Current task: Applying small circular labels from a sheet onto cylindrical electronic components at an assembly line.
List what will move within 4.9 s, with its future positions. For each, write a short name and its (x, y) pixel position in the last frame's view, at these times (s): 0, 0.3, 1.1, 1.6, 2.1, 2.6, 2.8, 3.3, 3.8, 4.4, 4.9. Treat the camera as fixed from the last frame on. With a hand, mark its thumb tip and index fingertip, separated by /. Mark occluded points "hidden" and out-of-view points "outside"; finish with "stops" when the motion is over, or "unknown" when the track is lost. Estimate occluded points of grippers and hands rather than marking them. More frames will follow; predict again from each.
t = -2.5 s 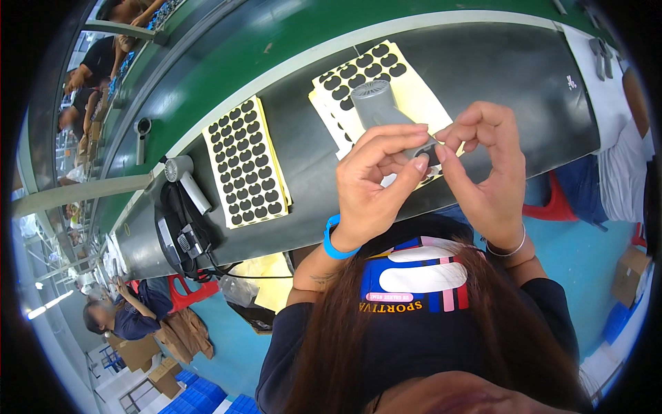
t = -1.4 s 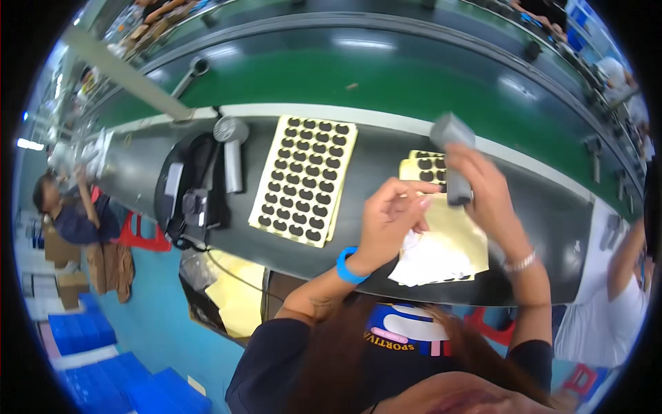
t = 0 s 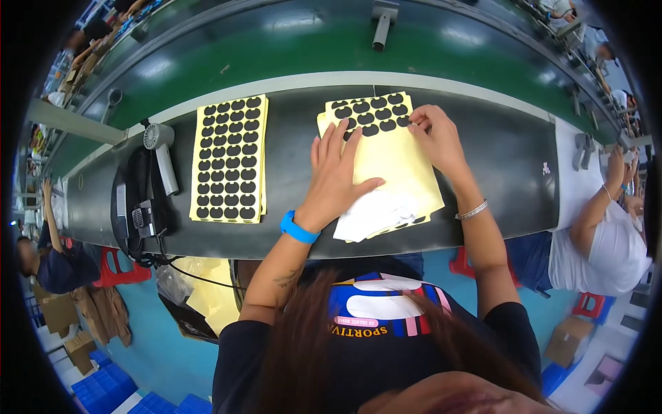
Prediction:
gray handheld fan: hidden hidden hidden hidden hidden hidden hidden hidden (534, 61) (534, 61) (497, 59)
black oval label: (403, 121) (403, 121) (441, 109) (376, 164) (373, 158) (376, 160) (410, 126) hidden hidden hidden hidden
left hand: (379, 183)/(358, 130) (379, 183)/(354, 126) (375, 178)/(347, 118) (366, 168)/(367, 155) (362, 163)/(361, 154) (365, 166)/(363, 151) (367, 166)/(357, 133) (367, 164)/(360, 131) (369, 167)/(362, 133) (361, 163)/(354, 132) (366, 163)/(361, 132)
right hand: (411, 126)/(414, 118) (409, 123)/(413, 118) (439, 112)/(440, 107) (391, 165)/(387, 159) (386, 161)/(386, 148) (387, 158)/(389, 152) (420, 132)/(422, 128) unknown

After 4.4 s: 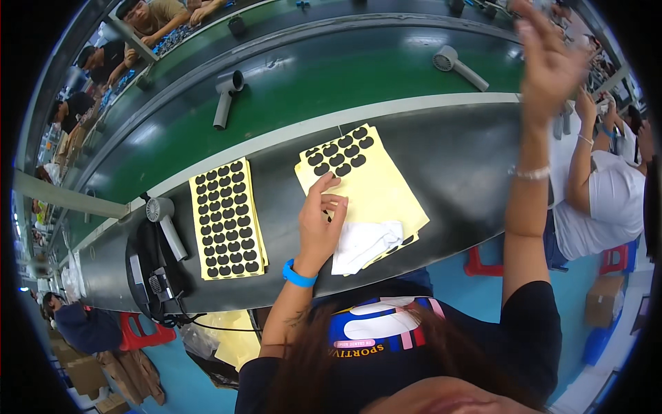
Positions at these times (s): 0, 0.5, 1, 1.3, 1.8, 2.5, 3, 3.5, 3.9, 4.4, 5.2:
gray handheld fan: (457, 66) (449, 63) (354, 183) (331, 201) (326, 197) (342, 205) stops
black oval label: hidden hidden (378, 149) (327, 198) (379, 253) (373, 240) stops
left hand: (343, 203)/(330, 176) (348, 201)/(337, 175) (361, 205)/(336, 168) (353, 208)/(329, 176) (338, 211)/(346, 210) (370, 218)/(367, 212) (379, 218)/(373, 214) stops
right hand: (525, 39)/(538, 12) (474, 77)/(492, 58) (356, 198)/(387, 154) (334, 249)/(340, 213) (386, 257)/(390, 244) (386, 240)/(403, 200) stops

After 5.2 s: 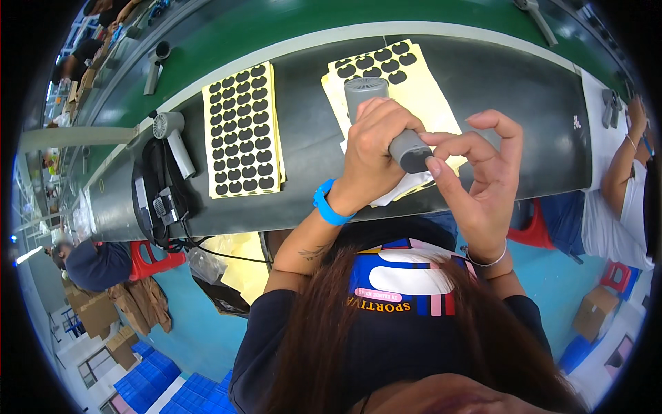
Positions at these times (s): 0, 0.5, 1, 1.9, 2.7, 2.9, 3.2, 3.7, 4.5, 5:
gray handheld fan: (386, 119) (386, 116) (386, 116) (383, 111) (385, 113) (386, 113) (379, 111) (368, 110) (389, 110) outside
black oval label: (416, 160) (418, 158) (417, 156) (416, 144) (419, 148) (419, 148) (406, 147) (370, 130) (397, 127) hidden
left hand: (428, 143)/(416, 135) (419, 181)/(422, 137) (425, 197)/(418, 134) (411, 150)/(419, 129) (419, 153)/(421, 133) (419, 153)/(421, 133) (405, 150)/(409, 132) (400, 147)/(397, 117) (346, 87)/(395, 72) outside
right hand: (432, 163)/(467, 118) (435, 158)/(472, 117) (432, 158)/(468, 117) (439, 149)/(467, 110) (439, 150)/(465, 111) (438, 149)/(467, 105) (439, 143)/(461, 98) (391, 152)/(375, 107) (394, 134)/(396, 94) outside

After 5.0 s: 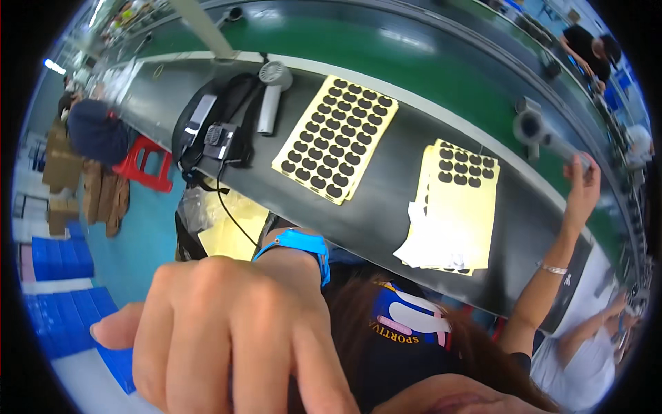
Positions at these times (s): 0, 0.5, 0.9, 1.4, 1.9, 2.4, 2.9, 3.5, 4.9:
gray handheld fan: (545, 136) (548, 126) (535, 114) stops
gray handheld fan: (531, 112) (531, 112) (531, 112) (531, 112) (531, 112) (531, 112) (468, 82) (476, 147) (471, 180)
black oval label: (475, 182) (475, 182) (475, 182) (475, 182) (475, 182) (472, 184) (516, 184) (530, 197) (487, 216)
left hand: (119, 388)/(200, 395) (106, 409)/(163, 410) (97, 387)/(147, 394) (370, 179)/(390, 187) (448, 214)/(460, 168) (447, 217)/(457, 173) (473, 118)/(466, 89) (472, 164)/(477, 118) (466, 228)/(482, 198)
right hand: (573, 158)/(578, 153) (553, 138)/(559, 142) (559, 127)/(565, 126) (530, 161)/(529, 151) (471, 190)/(478, 183) (476, 189)/(480, 186) (510, 186)/(514, 185) (521, 201)/(528, 194) (488, 225)/(513, 218)

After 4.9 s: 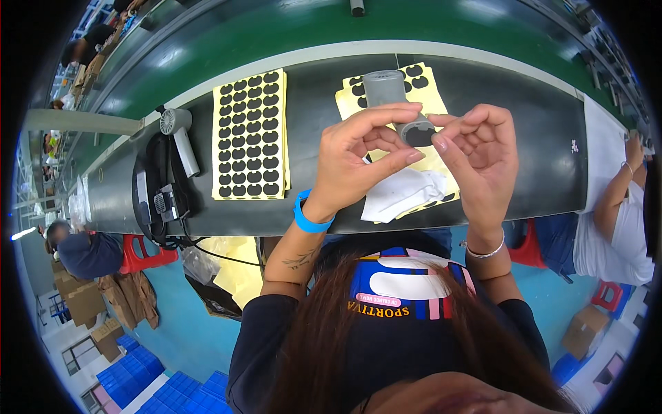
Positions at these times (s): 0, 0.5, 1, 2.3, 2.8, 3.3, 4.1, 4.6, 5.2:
gray handheld fan: (391, 100) (398, 100) (400, 96) (412, 101) (370, 100) (344, 82) outside outside outside
black oval label: (418, 136) (420, 136) (420, 135) (423, 143) (394, 129) (390, 120) (409, 23) hidden hidden
left hand: (413, 156)/(412, 115) (413, 154)/(413, 116) (412, 150)/(412, 117) (407, 144)/(416, 123) (374, 122)/(387, 110) (389, 132)/(387, 105) (358, 114)/(364, 94) (382, 130)/(375, 104) (391, 149)/(380, 107)
right hand: (436, 141)/(464, 117) (436, 141)/(462, 119) (435, 140)/(461, 118) (437, 139)/(457, 114) (401, 142)/(395, 100) (403, 126)/(394, 96) (432, 18)/(407, 3) (424, 62)/(418, 55) (396, 116)/(399, 109)

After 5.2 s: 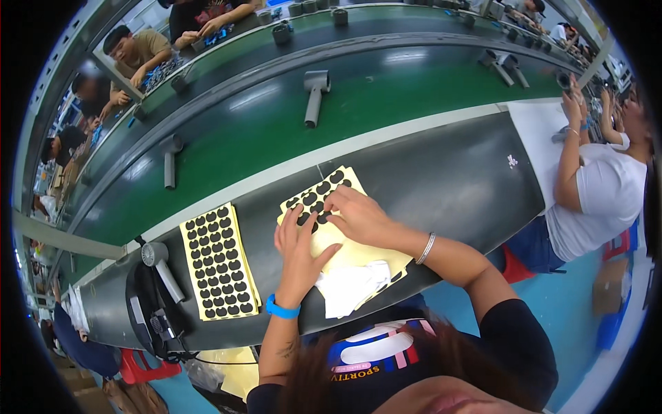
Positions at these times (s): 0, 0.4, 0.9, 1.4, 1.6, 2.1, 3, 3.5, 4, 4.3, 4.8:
gray handheld fan: hidden hidden hidden (452, 74) (452, 74) (452, 74) (386, 117) (309, 238) (311, 246) stops
black oval label: (323, 218) (321, 217) (332, 177) (326, 192) (323, 188) (357, 144) (325, 182) (291, 223) (317, 285) (315, 285) (312, 281)
right hand: (332, 218)/(333, 211) (330, 213)/(332, 210) (340, 177)/(342, 171) (332, 191)/(333, 186) (335, 189)/(332, 182) (359, 154)/(361, 130) (409, 115)/(429, 78) (322, 255)/(321, 214) (350, 268)/(353, 239) (346, 271)/(355, 233) (343, 271)/(354, 234)

